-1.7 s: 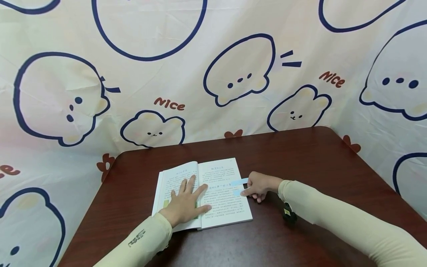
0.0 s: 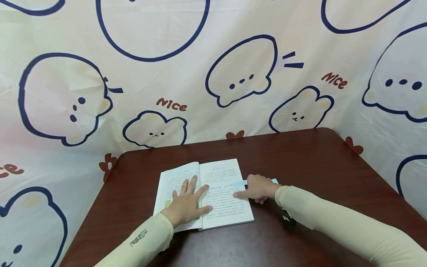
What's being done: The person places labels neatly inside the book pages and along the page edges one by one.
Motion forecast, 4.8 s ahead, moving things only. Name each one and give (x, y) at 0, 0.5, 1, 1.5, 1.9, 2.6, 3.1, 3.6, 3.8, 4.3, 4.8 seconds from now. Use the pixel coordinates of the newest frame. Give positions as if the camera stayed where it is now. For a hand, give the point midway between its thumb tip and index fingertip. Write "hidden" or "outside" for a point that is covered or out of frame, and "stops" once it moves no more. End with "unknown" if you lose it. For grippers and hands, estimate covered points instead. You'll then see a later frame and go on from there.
right hand: (239, 198) (238, 196) (237, 195) (238, 193) (239, 193) (242, 194) (245, 196) stops

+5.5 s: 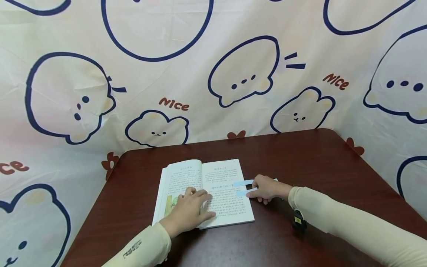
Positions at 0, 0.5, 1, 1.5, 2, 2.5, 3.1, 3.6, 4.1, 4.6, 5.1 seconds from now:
light blue sticky label: (242, 193) (242, 193) (245, 194) (155, 204) stops
left hand: (209, 205) (212, 213) (212, 213) (211, 214) (209, 205) (207, 194) (205, 196) (203, 201) (191, 200) (190, 194) (193, 198)
right hand: (248, 196) (248, 196) (253, 194) (257, 190) (262, 188) (264, 190) (264, 191) stops

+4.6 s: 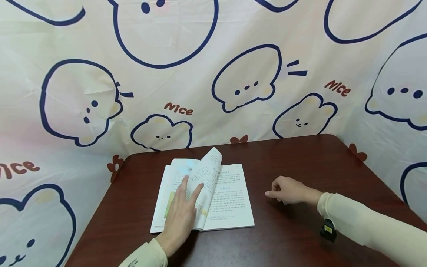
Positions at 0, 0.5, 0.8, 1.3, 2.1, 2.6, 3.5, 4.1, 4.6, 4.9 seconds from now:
light blue sticky label pad: (285, 200) (285, 200) (285, 200) (285, 200) (285, 200) (285, 200) (285, 200) (285, 200) (282, 193) (281, 192)
left hand: (193, 196) (197, 200) (202, 199) (197, 202) (202, 197) (203, 198) (207, 195) stops
right hand: (266, 197) (265, 197) (266, 197) (266, 197) (267, 196) (268, 196) (267, 195) (271, 189) (273, 192) (274, 193)

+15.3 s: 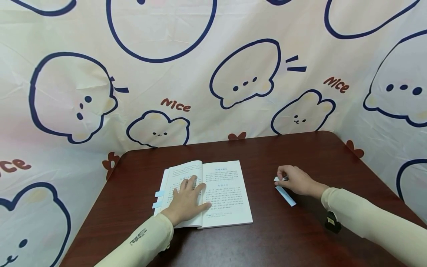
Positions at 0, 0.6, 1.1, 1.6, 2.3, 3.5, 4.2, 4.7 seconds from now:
light blue sticky label: (277, 179) (274, 176) (275, 172) (277, 173) (273, 171) (262, 175) (256, 170) (253, 172)
right hand: (273, 182) (269, 176) (272, 172) (273, 175) (270, 174) (257, 175) (253, 172) (250, 172)

